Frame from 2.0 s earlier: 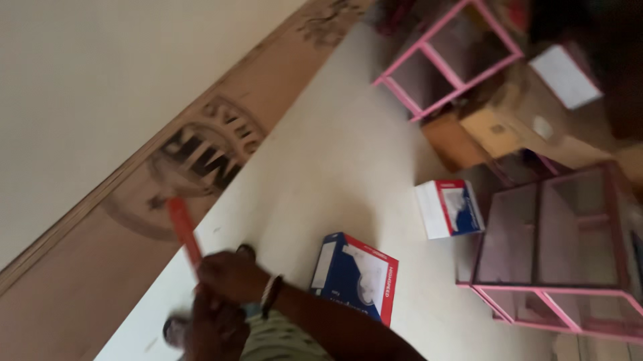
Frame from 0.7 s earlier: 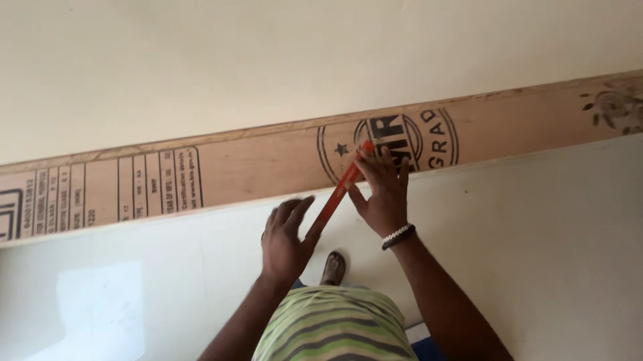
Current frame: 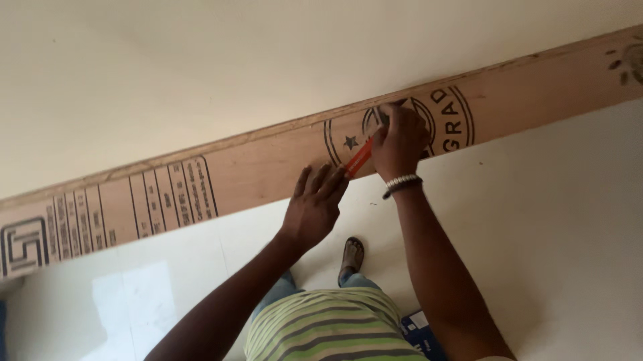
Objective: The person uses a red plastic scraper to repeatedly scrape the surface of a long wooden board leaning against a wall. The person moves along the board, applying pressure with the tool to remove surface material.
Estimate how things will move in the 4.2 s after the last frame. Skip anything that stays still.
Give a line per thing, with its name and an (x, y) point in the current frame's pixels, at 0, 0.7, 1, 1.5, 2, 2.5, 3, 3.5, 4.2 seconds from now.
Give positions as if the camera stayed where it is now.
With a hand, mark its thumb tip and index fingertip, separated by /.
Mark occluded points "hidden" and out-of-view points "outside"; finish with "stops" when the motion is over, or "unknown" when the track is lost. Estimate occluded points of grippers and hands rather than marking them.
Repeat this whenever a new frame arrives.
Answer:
red plastic scraper: (362, 157) (355, 145) (358, 139) (361, 141) (362, 139) (358, 138) (355, 137) (352, 124) (377, 160)
left hand: (331, 205)/(344, 177) (311, 197)/(332, 161) (322, 182)/(338, 150) (321, 179)/(338, 151) (326, 174)/(340, 153) (326, 179)/(338, 155) (328, 193)/(334, 161) (325, 187)/(332, 155) (308, 196)/(318, 160)
right hand: (382, 125)/(387, 109) (377, 102)/(404, 93) (385, 92)/(414, 82) (385, 93)/(417, 86) (383, 94)/(417, 86) (372, 93)/(411, 85) (370, 95)/(405, 86) (351, 150)/(369, 144) (366, 185)/(361, 185)

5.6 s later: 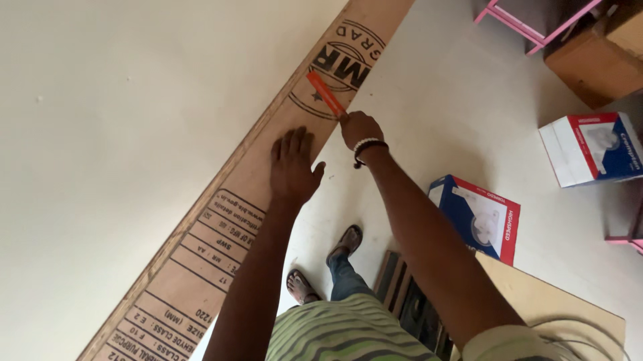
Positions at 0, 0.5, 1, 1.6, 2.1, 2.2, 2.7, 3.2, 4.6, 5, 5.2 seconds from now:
red plastic scraper: (333, 102) (451, 243) (387, 175) (402, 140) (403, 128) (409, 111) (419, 121) (413, 128) (332, 158) (318, 157) (318, 153)
left hand: (322, 165)/(308, 133) (330, 176)/(308, 133) (338, 167)/(316, 125) (359, 148)/(332, 111) (370, 140)/(346, 107) (364, 130)/(338, 106) (348, 117)/(325, 85) (342, 123)/(334, 102) (345, 177)/(364, 178) (340, 177)/(351, 182) (337, 173)/(350, 179)
right hand: (342, 113)/(350, 127) (452, 237)/(445, 253) (390, 185)/(383, 196) (404, 147)/(401, 155) (412, 136)/(400, 144) (418, 127)/(405, 132) (423, 129)/(419, 136) (415, 130)/(408, 138) (331, 154)/(331, 175) (325, 163)/(336, 180) (325, 162)/(338, 176)

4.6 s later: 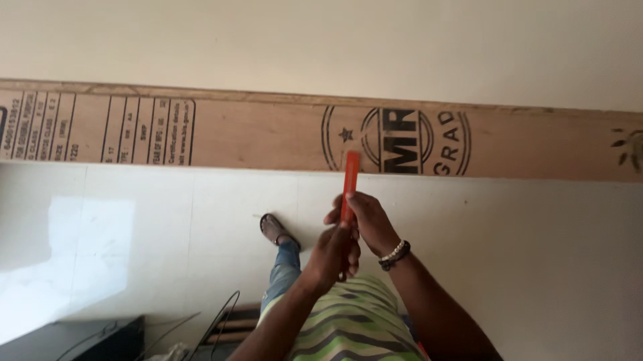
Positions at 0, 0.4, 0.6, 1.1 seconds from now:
red plastic scraper: (349, 199) (341, 187) stops
left hand: (341, 222)/(354, 239) (339, 219)/(343, 231) stops

